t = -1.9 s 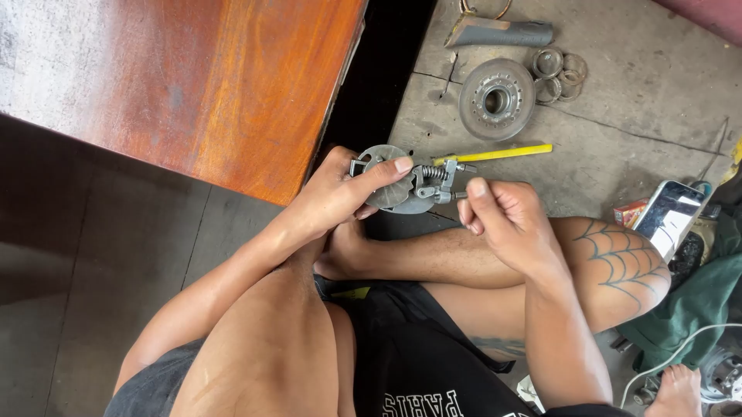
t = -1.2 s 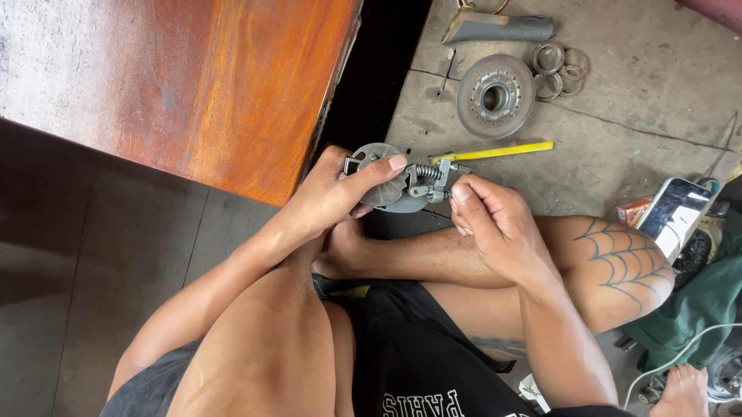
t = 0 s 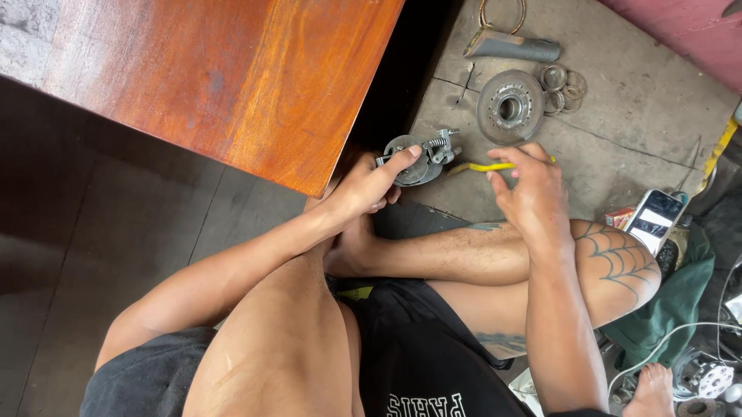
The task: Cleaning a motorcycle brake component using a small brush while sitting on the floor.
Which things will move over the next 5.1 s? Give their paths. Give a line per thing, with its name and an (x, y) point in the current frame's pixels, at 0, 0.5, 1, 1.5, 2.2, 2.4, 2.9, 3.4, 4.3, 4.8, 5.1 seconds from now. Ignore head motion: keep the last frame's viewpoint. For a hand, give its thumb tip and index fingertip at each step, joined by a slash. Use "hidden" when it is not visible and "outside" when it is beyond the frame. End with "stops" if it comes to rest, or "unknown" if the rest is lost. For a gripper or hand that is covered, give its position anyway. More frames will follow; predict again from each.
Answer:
small yellow brush: (502, 166) (511, 175) (488, 181) (469, 175) (460, 211) (450, 222) (450, 221) (451, 206) (460, 199) (458, 208) (461, 215)
left hand: (415, 151)/(402, 185) (412, 155)/(401, 189) (412, 174)/(388, 197) (416, 207)/(404, 133) (407, 207)/(399, 154) (408, 206)/(398, 154) (420, 204)/(398, 149) (437, 191)/(401, 149) (424, 200)/(408, 147) stops
right hand: (491, 181)/(489, 160) (504, 182)/(504, 171) (494, 188)/(478, 166) (473, 180)/(457, 160) (461, 214)/(455, 187) (448, 229)/(441, 198) (449, 225)/(438, 201) (456, 210)/(443, 183) (463, 198)/(456, 167) (453, 213)/(448, 184) (455, 223)/(450, 191)

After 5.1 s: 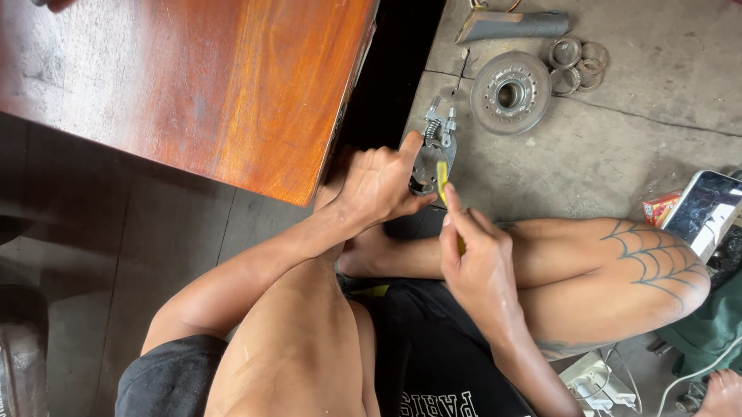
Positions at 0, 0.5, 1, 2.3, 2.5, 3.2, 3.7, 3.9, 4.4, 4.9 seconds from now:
small yellow brush: (451, 211) (454, 221) (444, 231) (466, 195) (454, 200) (458, 201) (462, 206) (476, 204) (482, 192) (481, 190)
left hand: (428, 201)/(411, 149) (429, 202)/(408, 151) (428, 201)/(411, 152) (418, 196)/(413, 157) (418, 198)/(414, 154) (414, 195)/(409, 153) (402, 196)/(403, 149) (408, 193)/(405, 144) (431, 201)/(406, 149) (428, 189)/(416, 154)
right hand: (450, 219)/(441, 187) (450, 218)/(445, 190) (439, 221)/(437, 189) (457, 192)/(453, 157) (446, 194)/(439, 164) (454, 195)/(444, 164) (454, 215)/(442, 178) (474, 207)/(465, 173) (479, 194)/(478, 162) (480, 193)/(477, 166)

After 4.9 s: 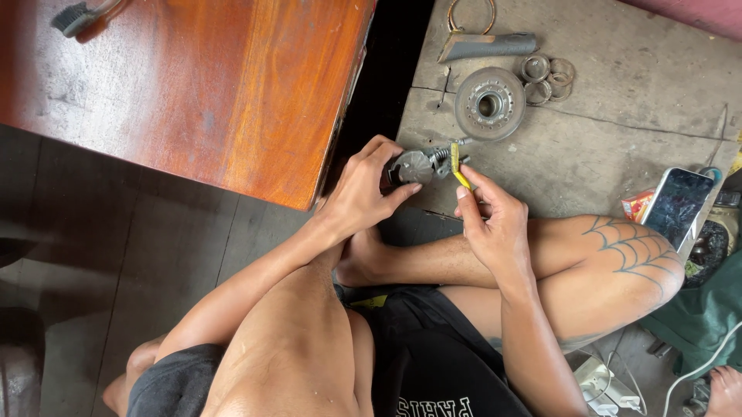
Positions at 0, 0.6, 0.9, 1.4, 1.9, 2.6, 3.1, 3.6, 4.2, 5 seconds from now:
round metal brake assembly with spring: (415, 168) (426, 153) (424, 157) (422, 167) (420, 176) (426, 180) (425, 182) (403, 183) stops
small yellow brush: (467, 189) (473, 183) (465, 187) (466, 195) (467, 196) (443, 215) (441, 223) (436, 225) (426, 229) (419, 209)
left hand: (417, 190)/(404, 159) (410, 165)/(414, 163) (398, 182)/(414, 135) (394, 194)/(419, 139) (420, 213)/(420, 139) (415, 218)/(431, 154) (409, 217)/(440, 163) (401, 223)/(404, 150) stops
right hand: (466, 192)/(461, 167) (471, 186)/(474, 159) (462, 190)/(457, 165) (462, 197)/(452, 177) (440, 189)/(435, 185) (441, 228)/(432, 198) (438, 227)/(433, 197) (437, 239)/(430, 207) (423, 244)/(416, 213) (420, 230)/(413, 202)

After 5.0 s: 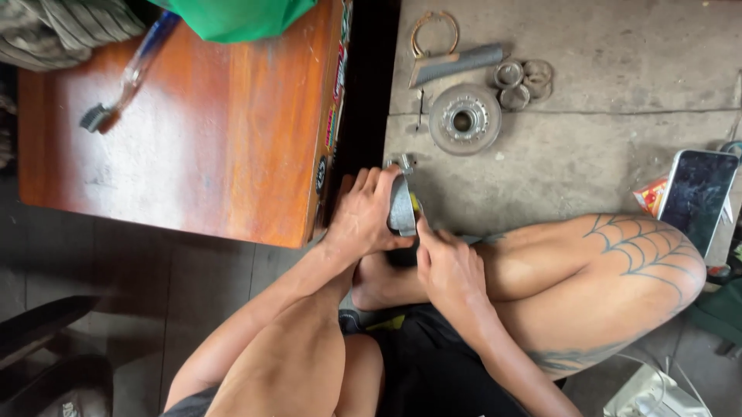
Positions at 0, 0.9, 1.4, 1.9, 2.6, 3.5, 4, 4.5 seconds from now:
small yellow brush: (423, 227) (420, 223) (418, 209) (428, 220) (427, 221) (429, 186) (413, 195) (418, 215)
right hand: (425, 248)/(418, 221) (428, 246)/(415, 221) (430, 240)/(418, 214) (441, 248)/(424, 218) (433, 241)/(422, 216) (432, 203)/(416, 172) (421, 219)/(406, 191) (428, 235)/(410, 214)

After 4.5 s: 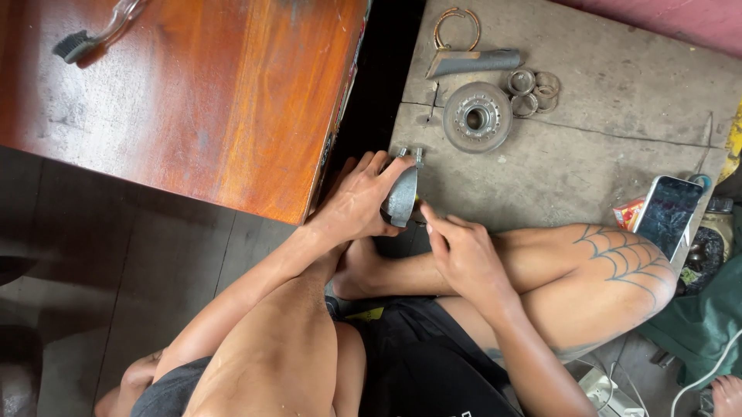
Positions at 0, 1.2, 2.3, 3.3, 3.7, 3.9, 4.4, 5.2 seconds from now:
round metal brake assembly with spring: (402, 193) (409, 178) (426, 184) (430, 182) (424, 187) (427, 183) (427, 182) (423, 187)
small yellow brush: (423, 211) (459, 199) (470, 220) (482, 205) (498, 182) (492, 181) (477, 195) (493, 181)
left hand: (397, 235)/(412, 161) (408, 215)/(408, 147) (420, 223)/(426, 155) (420, 222)/(437, 149) (421, 221)/(433, 148) (422, 220)/(435, 148) (420, 222)/(434, 152) (428, 215)/(428, 155)
right hand: (432, 232)/(416, 208) (454, 203)/(438, 180) (439, 218)/(440, 223) (444, 200)/(458, 207) (452, 185)/(465, 186) (450, 190)/(460, 192) (433, 202)/(445, 204) (447, 184)/(457, 187)

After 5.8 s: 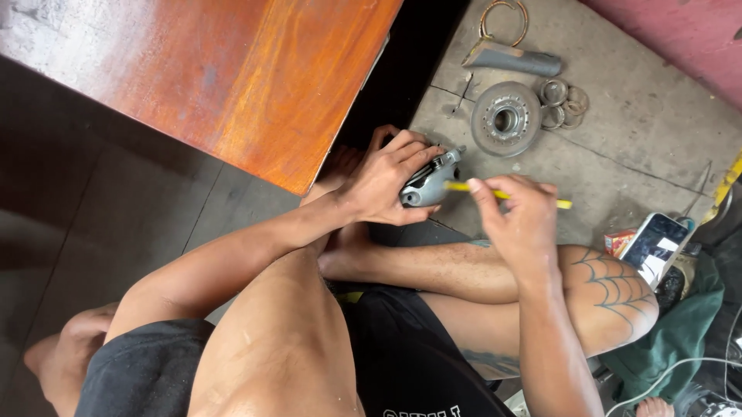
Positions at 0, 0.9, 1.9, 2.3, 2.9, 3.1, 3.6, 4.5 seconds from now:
round metal brake assembly with spring: (430, 182) (420, 160) (421, 175) (426, 171) (417, 173) stops
small yellow brush: (506, 195) (468, 192) (463, 175) (458, 163) (465, 190) (458, 204) (728, 273) (703, 272)
left hand: (437, 207)/(440, 152) (435, 200)/(429, 128) (430, 195)/(426, 149) (423, 195)/(425, 146) (415, 200)/(415, 150) stops
right hand: (468, 184)/(477, 194) (446, 177)/(443, 198) (455, 166)/(458, 196) (458, 162)/(464, 194) (456, 178)/(468, 215) (438, 194)/(452, 220) (680, 252)/(708, 267) (642, 257)/(733, 274)

